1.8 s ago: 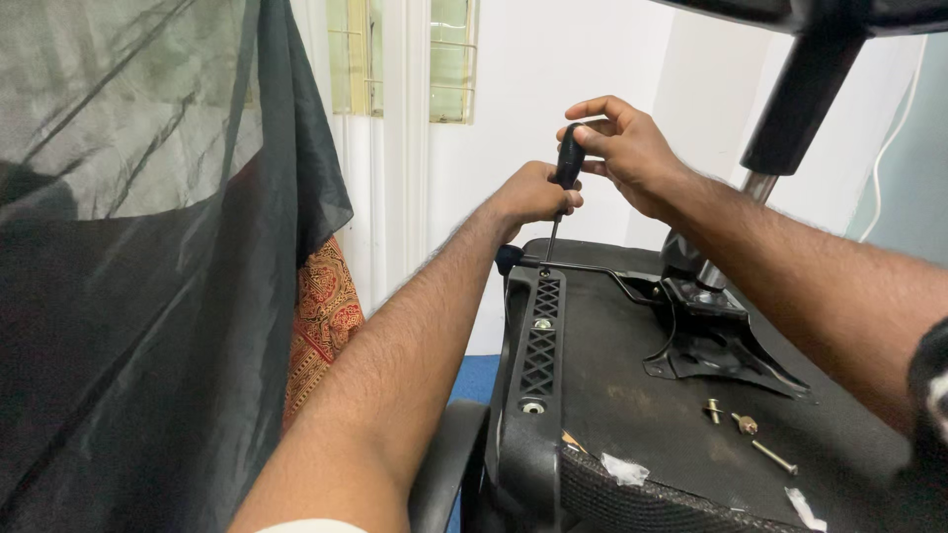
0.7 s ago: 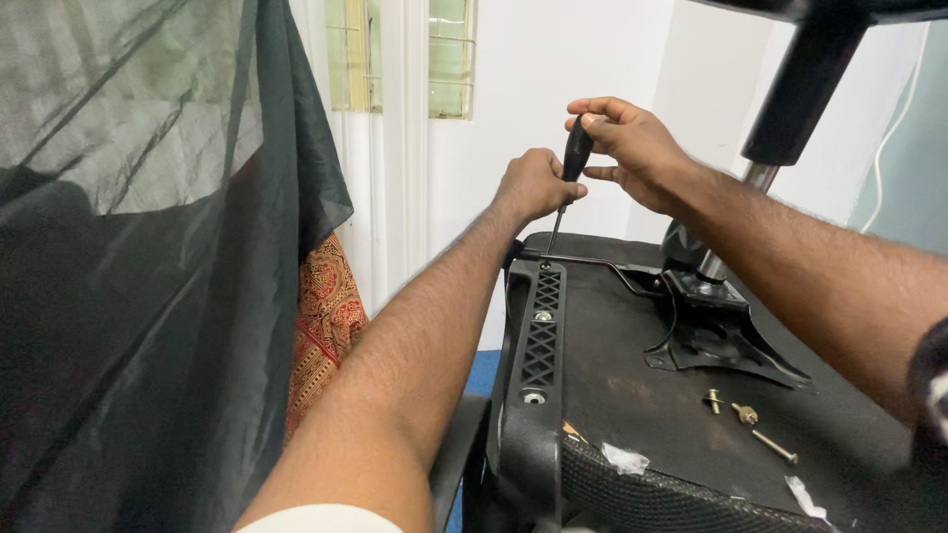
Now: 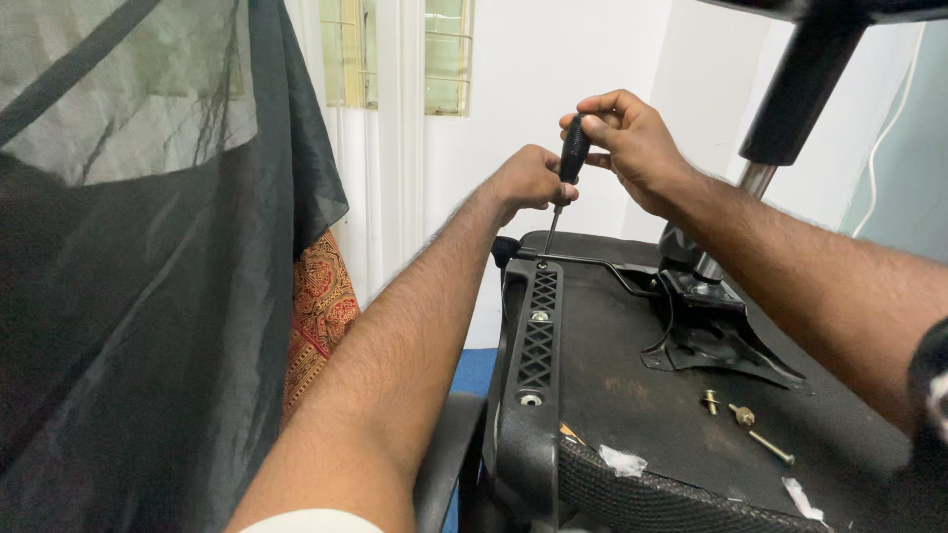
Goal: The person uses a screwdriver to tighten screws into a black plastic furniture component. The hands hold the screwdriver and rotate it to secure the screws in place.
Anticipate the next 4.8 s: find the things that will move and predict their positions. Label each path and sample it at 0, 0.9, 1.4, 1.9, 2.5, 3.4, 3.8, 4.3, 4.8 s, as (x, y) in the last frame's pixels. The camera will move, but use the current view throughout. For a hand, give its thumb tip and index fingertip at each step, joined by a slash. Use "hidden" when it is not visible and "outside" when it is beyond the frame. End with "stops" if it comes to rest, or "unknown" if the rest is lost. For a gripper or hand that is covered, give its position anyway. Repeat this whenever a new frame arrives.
left hand: (576, 194)/(573, 190) (568, 191)/(561, 187) (578, 192)/(546, 174) (575, 191)/(560, 189) (575, 195)/(570, 194) (572, 182)/(568, 182) (572, 188)/(553, 180) (563, 188)/(561, 185) (575, 195)/(543, 186)
right hand: (590, 120)/(581, 109) (587, 121)/(568, 108) (565, 120)/(568, 109) (589, 117)/(573, 103) (582, 123)/(573, 107) (580, 125)/(570, 112) (570, 125)/(562, 105) (574, 132)/(564, 107) (549, 131)/(549, 113)

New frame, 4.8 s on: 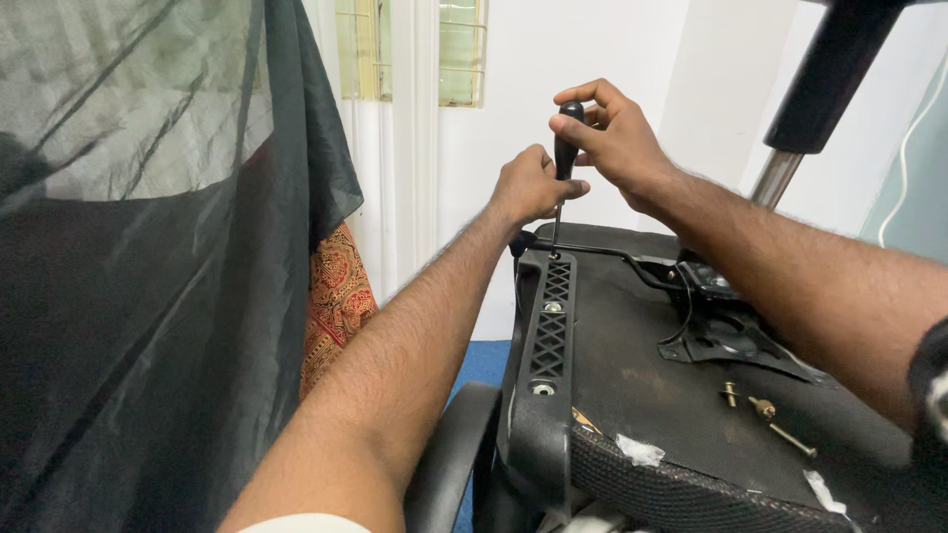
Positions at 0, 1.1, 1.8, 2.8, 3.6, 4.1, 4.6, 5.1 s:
black-handled screwdriver: (564, 166) (563, 161) (568, 162) (556, 165) (649, 163) (640, 240) (650, 241) (656, 222)
left hand: (584, 186)/(552, 177) (576, 178)/(571, 181) (573, 175)/(569, 178) (588, 185)/(563, 187) (485, 241)/(488, 244) (560, 235)/(547, 238) (554, 248)/(539, 249) (554, 252)/(540, 254)
right hand: (558, 122)/(558, 103) (576, 111)/(552, 95) (590, 113)/(574, 91) (559, 145)/(555, 98) (652, 106)/(653, 72) (630, 187)/(625, 162) (649, 190)/(646, 165) (671, 171)/(679, 142)

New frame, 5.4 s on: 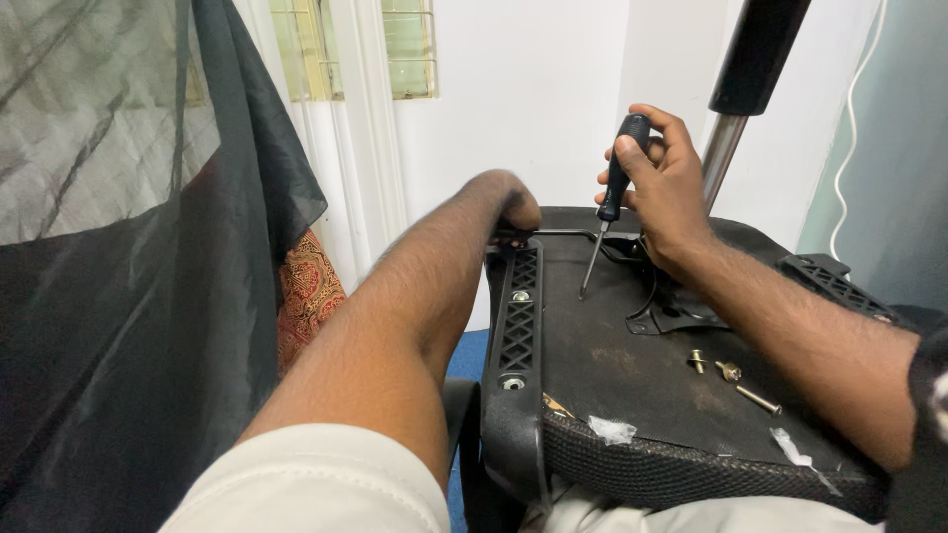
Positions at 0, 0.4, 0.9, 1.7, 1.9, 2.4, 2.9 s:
black-handled screwdriver: (613, 194) (610, 200) (612, 200) (614, 200) (615, 200) (617, 200) (677, 160)
metal screw: (521, 237) (518, 236) (517, 236) (517, 236) (516, 236) (516, 229) (575, 209)
left hand: (525, 238)/(512, 241) (526, 234)/(514, 238) (525, 236)/(513, 240) (521, 234)/(511, 239) (521, 231)/(511, 237) (523, 220)/(514, 226) (563, 188)/(555, 205)
right hand: (625, 145)/(638, 111) (620, 152)/(632, 118) (623, 151)/(633, 117) (628, 152)/(641, 118) (629, 150)/(642, 118) (633, 151)/(644, 119) (705, 103)/(722, 77)

